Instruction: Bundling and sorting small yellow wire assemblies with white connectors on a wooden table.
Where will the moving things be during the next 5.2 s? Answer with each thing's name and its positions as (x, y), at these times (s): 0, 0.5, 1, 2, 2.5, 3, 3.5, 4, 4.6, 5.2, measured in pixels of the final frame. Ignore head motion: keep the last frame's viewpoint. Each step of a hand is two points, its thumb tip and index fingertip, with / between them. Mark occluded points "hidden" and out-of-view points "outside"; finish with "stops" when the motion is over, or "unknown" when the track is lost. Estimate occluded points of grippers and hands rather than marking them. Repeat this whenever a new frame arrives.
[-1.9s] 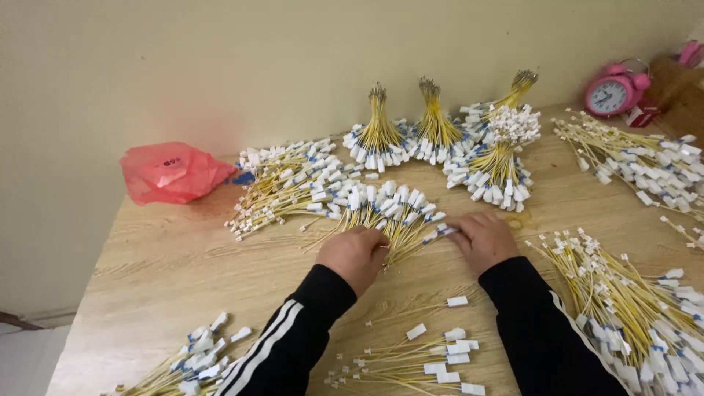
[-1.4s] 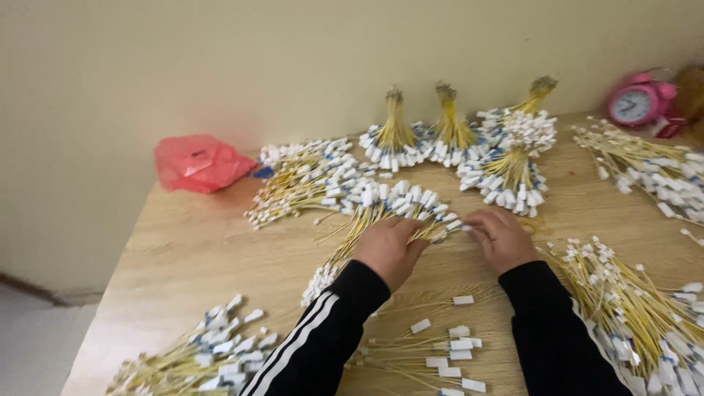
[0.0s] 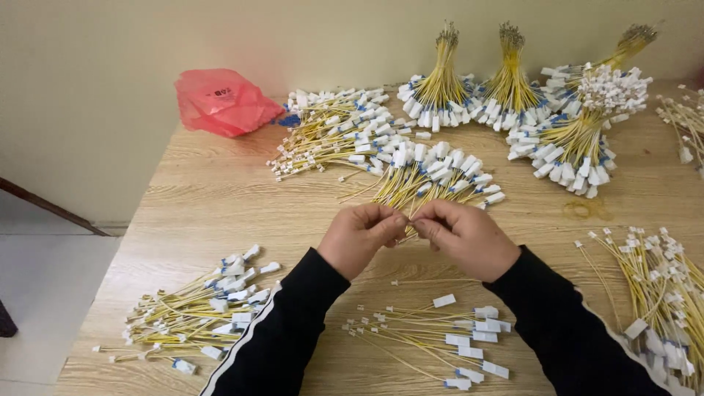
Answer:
yellow wire with white connector: (424, 223) (420, 227) (422, 228) (422, 227) (424, 225) (426, 228) (426, 229) (424, 239) stops
left hand: (404, 220)/(404, 219) (400, 228)/(402, 222) (402, 229)/(404, 223) (404, 222)/(406, 225) (401, 225)/(405, 225) (403, 222)/(407, 227) (368, 213)/(371, 209) (367, 251)/(358, 242) (362, 247)/(358, 244) (371, 243)/(369, 236)
right hand: (418, 222)/(413, 226) (414, 228)/(412, 230) (421, 230)/(417, 229) (420, 231)/(416, 230) (422, 227)/(419, 231) (424, 228)/(422, 237) (420, 231)/(420, 236) (419, 237)/(418, 244) (422, 239)/(420, 248) (423, 244)/(421, 252)

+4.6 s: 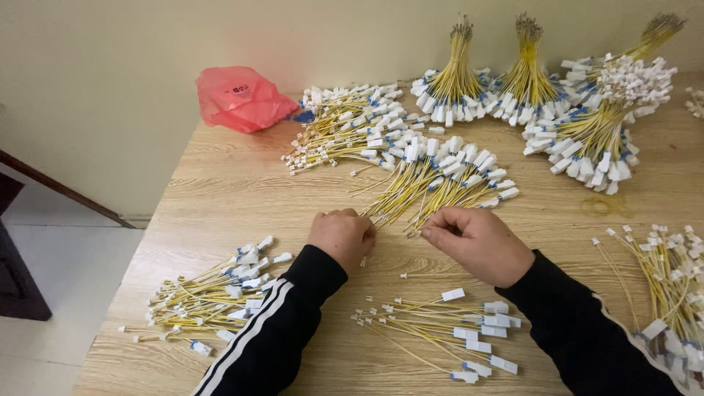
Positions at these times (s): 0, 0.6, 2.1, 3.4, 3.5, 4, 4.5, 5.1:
yellow wire with white connector: (436, 232) (436, 234) (436, 238) (480, 298) stops
yellow wire with white connector: hidden hidden hidden (417, 196) (422, 190) (461, 216) (447, 240) (438, 229)
left hand: (372, 241)/(368, 238) (381, 237)/(379, 229) (412, 242)/(413, 231) (399, 240)/(402, 232) (399, 214)/(400, 201) (430, 227)/(436, 227) (405, 234)/(408, 235) (408, 225)/(415, 228)
right hand: (430, 232)/(428, 241) (430, 238)/(429, 245) (426, 238)/(432, 246) (430, 194)/(433, 190) (440, 190)/(441, 185) (456, 216)/(449, 215) (454, 223)/(443, 220) (436, 231)/(435, 239)

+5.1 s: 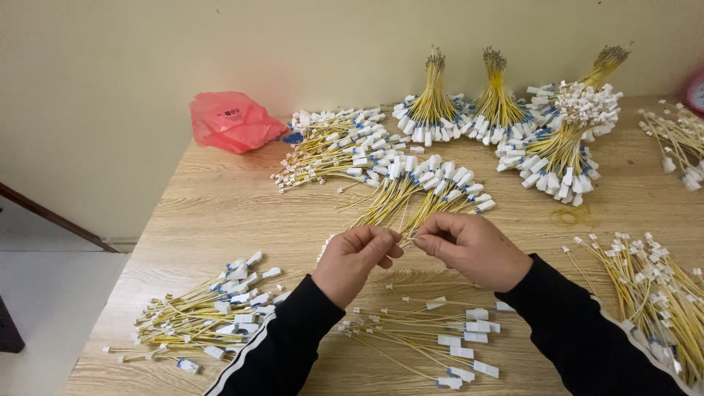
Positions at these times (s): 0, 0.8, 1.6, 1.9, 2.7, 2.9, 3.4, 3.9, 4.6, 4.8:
left hand: (392, 235)/(399, 239) (400, 237)/(402, 243) (403, 240)/(404, 241) (404, 235)/(404, 237) (400, 232)/(404, 230) (403, 234)/(404, 232) (403, 236)/(403, 240) (360, 230)/(360, 221) (359, 248)/(355, 247) (384, 235)/(383, 229)

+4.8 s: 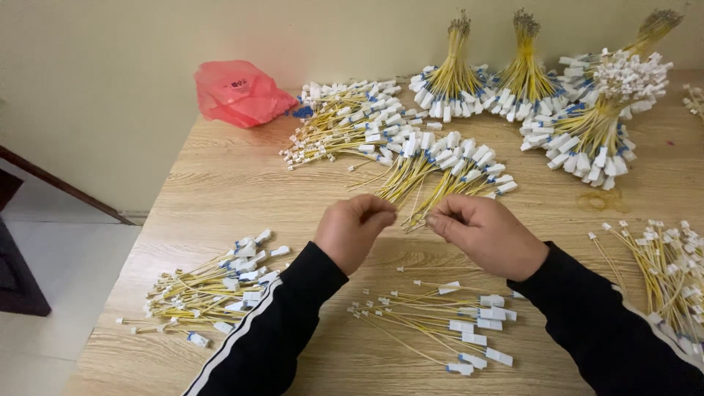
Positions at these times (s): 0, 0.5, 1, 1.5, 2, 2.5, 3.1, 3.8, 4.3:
left hand: (396, 217)/(395, 211) (401, 217)/(406, 208) (404, 218)/(410, 212) (407, 219)/(413, 218) stops

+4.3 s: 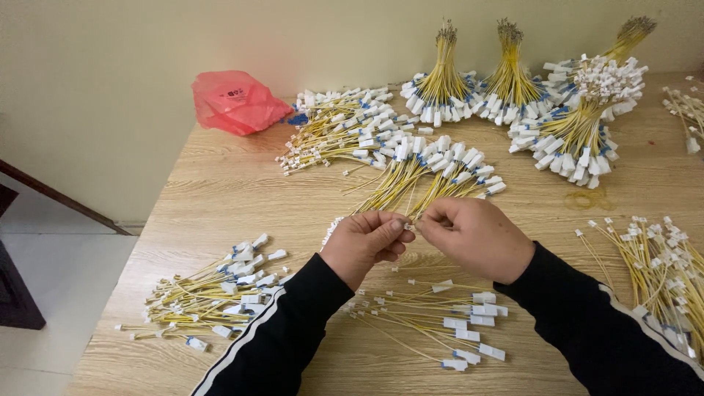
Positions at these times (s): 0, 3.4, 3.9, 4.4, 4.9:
yellow wire with white connector: (426, 224) (437, 240) (440, 243) (443, 262) (443, 262)
left hand: (403, 224)/(407, 222) (249, 159)/(235, 115) (351, 249)/(350, 238) (366, 241)/(364, 232) (394, 239)/(392, 232)
right hand: (422, 224)/(429, 235) (421, 241)/(424, 245) (422, 244)/(425, 248) (434, 229)/(427, 221) (465, 211)/(466, 195)

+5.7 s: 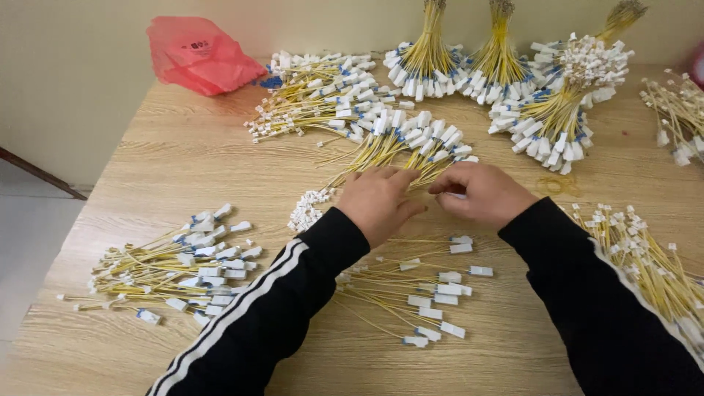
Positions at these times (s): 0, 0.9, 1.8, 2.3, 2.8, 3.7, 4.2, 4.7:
yellow wire with white connector: (427, 195) (458, 171) (404, 162) (380, 177) (384, 183) stops
left hand: (421, 207)/(418, 173) (401, 193)/(405, 184) (355, 166)/(355, 176) (354, 169)/(359, 177) (363, 181)/(367, 180) stops
right hand: (439, 202)/(433, 191) (490, 168)/(484, 150) (446, 158)/(430, 147) (374, 177)/(375, 183) (377, 182)/(375, 182) (382, 178)/(380, 183) (380, 181)/(377, 180) (382, 183)/(380, 186)

